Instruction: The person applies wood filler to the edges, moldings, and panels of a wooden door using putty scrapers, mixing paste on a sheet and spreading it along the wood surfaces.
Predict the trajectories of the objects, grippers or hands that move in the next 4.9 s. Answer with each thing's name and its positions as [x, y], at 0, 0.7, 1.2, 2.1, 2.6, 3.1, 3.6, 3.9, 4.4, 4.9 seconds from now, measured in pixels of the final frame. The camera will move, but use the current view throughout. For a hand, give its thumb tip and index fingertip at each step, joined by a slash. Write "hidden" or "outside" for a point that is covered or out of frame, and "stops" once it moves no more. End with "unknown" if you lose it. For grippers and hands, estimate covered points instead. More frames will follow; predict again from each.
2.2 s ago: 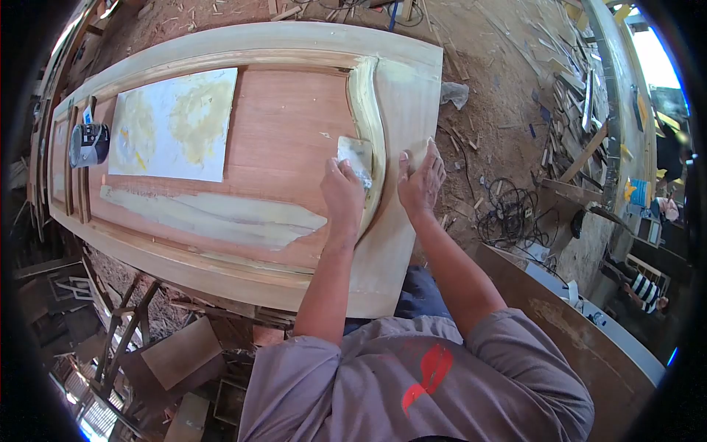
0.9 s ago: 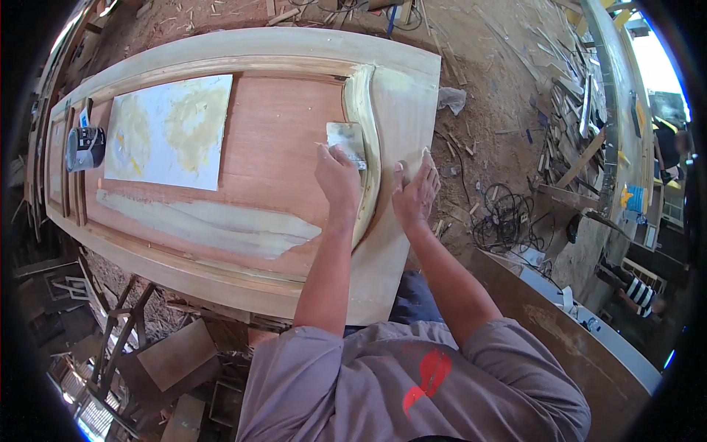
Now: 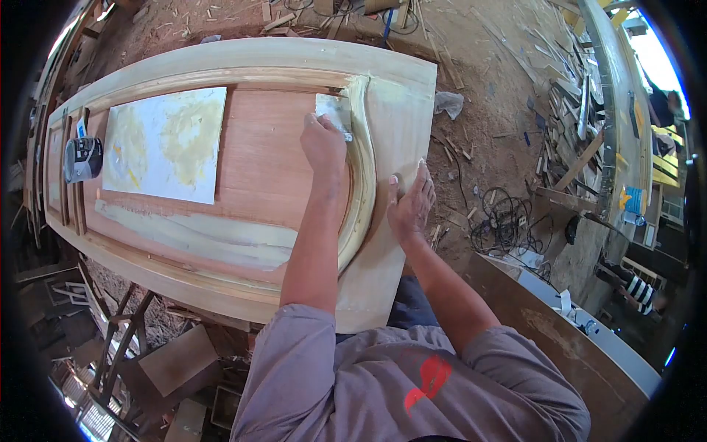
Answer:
wide metal putty scraper: [334, 115] [331, 103] [315, 123] [312, 251] [342, 302] [366, 323] [369, 246] [431, 214] [356, 285] [351, 319]
left hand: [325, 115]/[319, 119] [323, 102]/[317, 106] [304, 123]/[299, 129] [302, 258]/[299, 251] [349, 318]/[334, 308] [374, 337]/[357, 328] [375, 272]/[348, 263] [430, 245]/[408, 249] [351, 306]/[342, 308] [351, 338]/[343, 341]

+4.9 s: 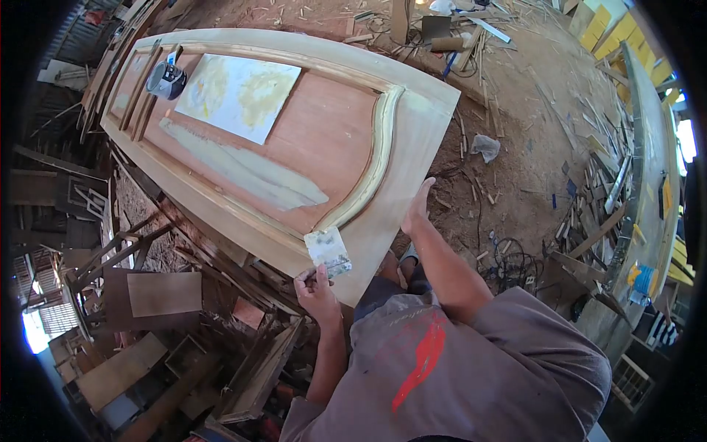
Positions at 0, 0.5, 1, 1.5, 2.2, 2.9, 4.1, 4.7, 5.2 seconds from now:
wide metal putty scraper: [328, 252] [334, 246] [325, 249] [320, 240] [314, 247] [308, 318] [256, 293] [282, 300] [261, 300]
left hand: [322, 267]/[315, 271] [324, 264]/[318, 268] [317, 265]/[310, 268] [311, 256]/[303, 259] [305, 265]/[298, 268] [302, 335]/[298, 337] [242, 307]/[239, 305] [270, 312]/[263, 309] [249, 313]/[244, 310]
right hand: [434, 176]/[403, 177] [444, 188]/[411, 191] [472, 168]/[436, 165] [449, 158]/[415, 155] [441, 174]/[411, 175] [434, 187]/[401, 185] [407, 239]/[393, 229] [361, 280]/[381, 255] [329, 323]/[329, 312]

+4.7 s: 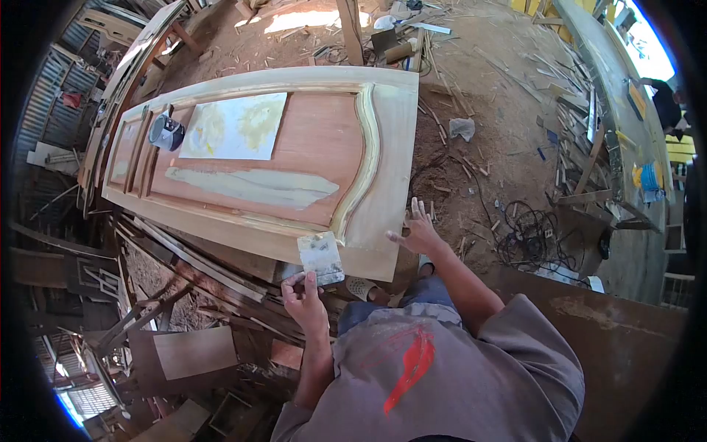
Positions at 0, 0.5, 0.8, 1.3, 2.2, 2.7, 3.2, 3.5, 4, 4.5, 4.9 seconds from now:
wide metal putty scraper: [320, 259] [299, 263] [275, 271] [242, 285] [252, 299] [299, 197] [253, 209] [265, 218] [274, 211] stops
left hand: [310, 273]/[303, 276] [290, 280]/[284, 282] [266, 285]/[262, 287] [235, 301]/[233, 303] [276, 303]/[272, 302] [243, 268]/[243, 275] [206, 231]/[203, 228] [207, 240]/[204, 236] [218, 242]/[210, 238] [226, 227]/[214, 228] [225, 228]/[212, 226]
right hand: [388, 236]/[399, 214] [371, 245]/[368, 236] [337, 250]/[337, 251] [305, 282]/[307, 270] [265, 298]/[259, 293] [305, 202]/[304, 189] [255, 211]/[256, 202] [269, 214]/[269, 207] [270, 203]/[276, 196] [275, 204]/[282, 200] [274, 204]/[281, 200]

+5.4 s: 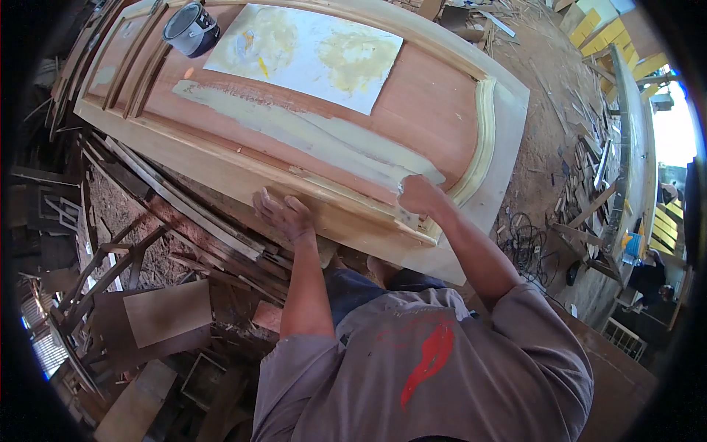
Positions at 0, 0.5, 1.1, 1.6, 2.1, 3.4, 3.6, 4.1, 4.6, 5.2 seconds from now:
wide metal putty scraper: [405, 208] [380, 197] [437, 194] [426, 210] [421, 208] [464, 224] [461, 248] [517, 253] [492, 265] [489, 262]
left hand: [286, 197]/[263, 190] [286, 196]/[264, 190] [287, 198]/[264, 190] [289, 198]/[266, 189] [288, 198]/[266, 189] [421, 254]/[402, 240] [427, 268]/[402, 251] [374, 257]/[361, 246] [379, 256]/[369, 240] [370, 254]/[358, 236]
right hand: [404, 194]/[407, 192] [386, 187]/[387, 186] [449, 197]/[447, 188] [435, 210]/[429, 194] [427, 209]/[423, 195] [477, 234]/[475, 219] [474, 256]/[472, 237] [516, 258]/[515, 247] [490, 271]/[496, 256] [487, 270]/[492, 255]

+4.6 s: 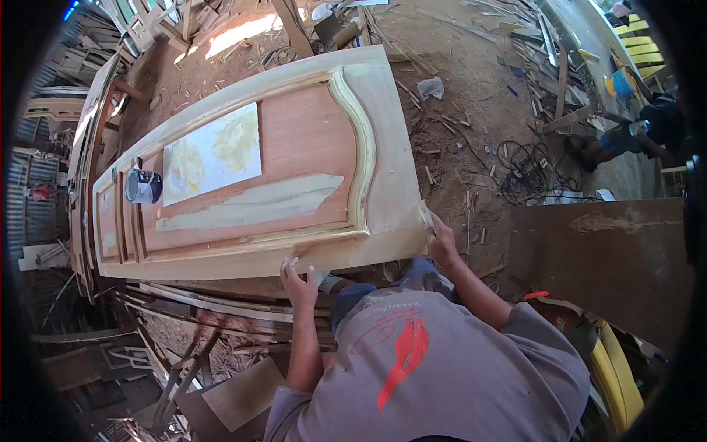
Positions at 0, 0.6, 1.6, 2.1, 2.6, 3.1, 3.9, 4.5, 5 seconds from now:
wide metal putty scraper: [426, 219] [423, 218] [437, 225] [443, 218] [399, 206] [324, 287] [249, 239] [196, 252] [227, 253]
left hand: [311, 269]/[296, 260] [305, 270]/[290, 262] [310, 272]/[294, 261] [308, 270]/[292, 260] [296, 256]/[293, 259] [308, 268]/[294, 256] [223, 273]/[224, 266] [181, 273]/[184, 279] [191, 261]/[191, 264]
right hand: [427, 225]/[427, 208] [424, 227]/[422, 210] [446, 233]/[444, 227] [451, 228]/[449, 221] [424, 214]/[413, 206] [348, 277]/[335, 280] [254, 249]/[256, 236] [197, 259]/[198, 249] [226, 261]/[232, 256]

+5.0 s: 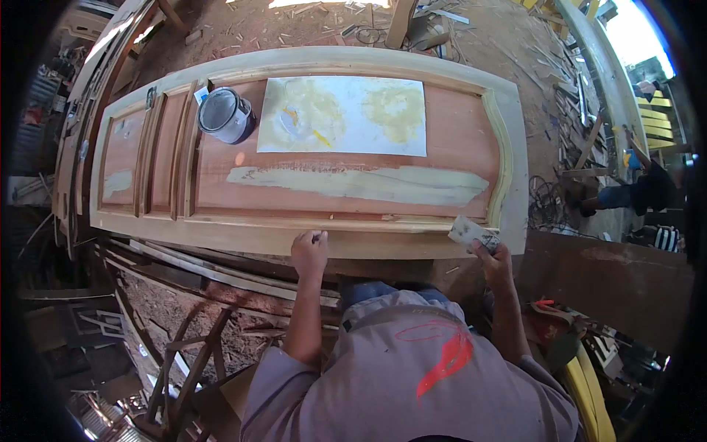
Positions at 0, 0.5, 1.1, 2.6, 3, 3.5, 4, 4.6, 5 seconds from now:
wide metal putty scraper: [472, 234] [494, 249] [467, 232] [285, 121] [280, 115] [282, 111] [285, 115] [281, 111] [291, 113]
left hand: [327, 234]/[320, 237] [331, 214]/[325, 216] [295, 321]/[290, 321] [206, 201]/[197, 196] [248, 148]/[247, 135] [253, 147]/[255, 135] stops
right hand: [476, 242]/[472, 238] [495, 258]/[493, 252] [471, 237]/[468, 230] [291, 127]/[281, 120] [292, 117]/[284, 109] [292, 113]/[285, 110] [288, 131]/[280, 127] [291, 116]/[282, 114] [304, 126]/[295, 121]

